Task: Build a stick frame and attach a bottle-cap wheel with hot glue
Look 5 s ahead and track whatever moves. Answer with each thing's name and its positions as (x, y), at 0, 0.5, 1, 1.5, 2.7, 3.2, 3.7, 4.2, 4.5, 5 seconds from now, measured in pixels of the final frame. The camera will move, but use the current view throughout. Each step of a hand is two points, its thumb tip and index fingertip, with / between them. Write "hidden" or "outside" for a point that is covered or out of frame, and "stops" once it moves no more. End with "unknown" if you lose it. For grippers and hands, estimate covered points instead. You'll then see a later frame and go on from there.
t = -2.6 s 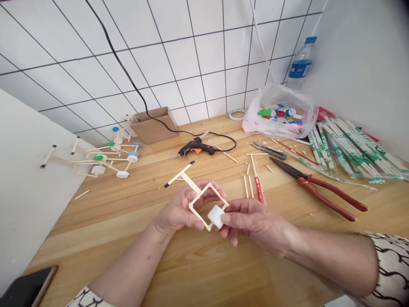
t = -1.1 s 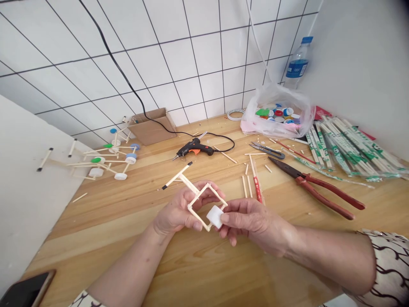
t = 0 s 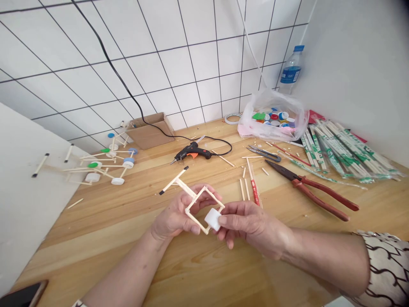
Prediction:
wooden stick frame with white bottle-cap wheel: (197, 200) (198, 199) (198, 199) (197, 199) (189, 189) stops
longer wooden stick: hidden hidden hidden hidden (231, 239) (239, 193) (245, 184) (236, 178) (236, 169) (223, 172)
left hand: (200, 238)/(213, 195) (199, 238)/(213, 194) (200, 236)/(213, 194) (200, 234)/(212, 193) (193, 213)/(203, 181) (193, 214)/(204, 182) (194, 216)/(204, 184) (194, 211)/(203, 181) stops
right hand: (217, 221)/(214, 225) (217, 221)/(214, 225) (218, 219)/(214, 224) (218, 219)/(214, 223) (235, 229)/(237, 233) (242, 189)/(242, 195) (243, 176)/(236, 168) (242, 182)/(234, 174) (235, 168)/(234, 170) (226, 177)/(224, 180)

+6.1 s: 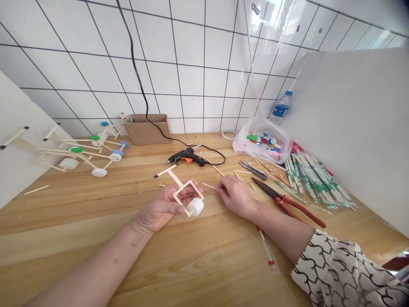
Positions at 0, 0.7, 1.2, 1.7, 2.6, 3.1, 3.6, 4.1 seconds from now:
longer wooden stick: (213, 188) (214, 190) (214, 190) (214, 190) (214, 190) (214, 190) (214, 190) (216, 198)
short wooden stick: (235, 198) (235, 198) (235, 198) (234, 183) (215, 186) (214, 188) (220, 198) (219, 198)
short wooden stick: hidden hidden (238, 194) (236, 182) hidden hidden (220, 193) (219, 197)
right hand: (219, 189)/(219, 192) (224, 180)/(230, 188) (234, 194)/(241, 194) (237, 186)/(239, 191) (220, 189)/(220, 193) (217, 191)/(218, 193) (219, 192)/(222, 198) (217, 191)/(220, 196)

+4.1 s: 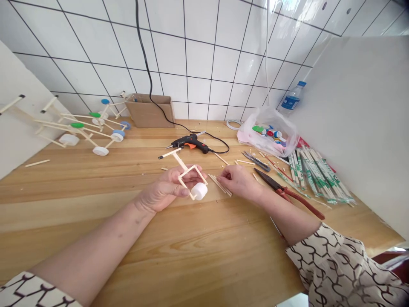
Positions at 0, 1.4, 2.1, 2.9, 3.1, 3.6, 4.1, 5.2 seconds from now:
short wooden stick: (221, 185) (215, 178) (226, 165) (231, 171) (231, 170) (230, 174) (233, 170) (231, 178)
short wooden stick: (223, 183) (217, 177) (229, 164) (234, 169) (234, 169) (232, 173) (235, 170) (233, 177)
right hand: (219, 179)/(222, 184) (221, 180)/(221, 184) (227, 170)/(228, 176) (231, 175)/(233, 176) (230, 171)/(231, 173) (228, 176)/(230, 179) (230, 175)/(233, 179) (235, 184)/(231, 175)

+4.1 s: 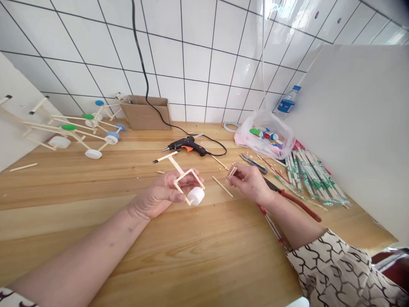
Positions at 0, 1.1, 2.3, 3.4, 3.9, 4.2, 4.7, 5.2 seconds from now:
short wooden stick: (230, 173) (229, 181) (232, 185) (233, 186) (233, 186) (233, 186) (231, 183) (231, 183)
short wooden stick: (233, 173) (231, 180) (232, 179) (234, 183) stops
left hand: (186, 201)/(199, 176) (187, 202)/(200, 178) (186, 202)/(199, 177) (185, 201)/(199, 177) (186, 201)/(199, 177) (186, 201)/(199, 177) (184, 199)/(198, 173) (178, 203)/(198, 174)
right hand: (228, 179)/(230, 182) (232, 188)/(228, 179) (237, 184)/(238, 188) (238, 187)/(239, 191) (237, 188)/(237, 191) (237, 188)/(239, 192) (231, 177)/(238, 186) (224, 185)/(229, 194)

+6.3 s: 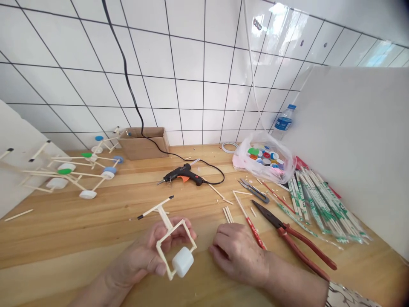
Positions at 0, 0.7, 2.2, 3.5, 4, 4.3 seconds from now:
left hand: (159, 282)/(187, 226) (162, 275)/(188, 225) (169, 273)/(194, 227) (169, 268)/(194, 227) (171, 274)/(195, 231) (170, 277)/(194, 229)

